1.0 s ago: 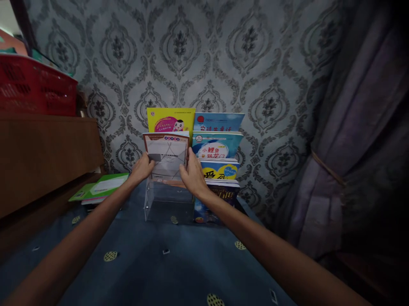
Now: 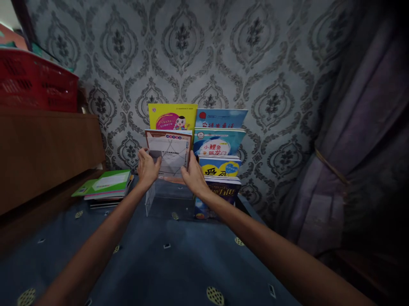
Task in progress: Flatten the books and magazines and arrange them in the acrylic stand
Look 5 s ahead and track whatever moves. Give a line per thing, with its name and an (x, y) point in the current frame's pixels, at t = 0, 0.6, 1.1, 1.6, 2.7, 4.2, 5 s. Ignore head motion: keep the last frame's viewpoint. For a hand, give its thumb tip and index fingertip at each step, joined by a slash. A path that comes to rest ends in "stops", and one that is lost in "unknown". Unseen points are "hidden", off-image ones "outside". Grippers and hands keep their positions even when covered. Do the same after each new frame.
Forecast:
green and white booklet: (110, 181) (110, 181) (110, 181) (110, 181) (111, 183) (111, 210) (106, 264)
left hand: (159, 157)/(148, 149) (160, 157)/(148, 148) (159, 159)/(149, 150) (156, 161)/(149, 152) (122, 194)/(118, 184) (110, 231)/(116, 230) (113, 231)/(111, 219)
right hand: (182, 166)/(188, 148) (181, 167)/(188, 149) (183, 172)/(187, 153) (182, 175)/(185, 158) (186, 241)/(181, 224) (185, 243)/(177, 231) (184, 245)/(175, 236)

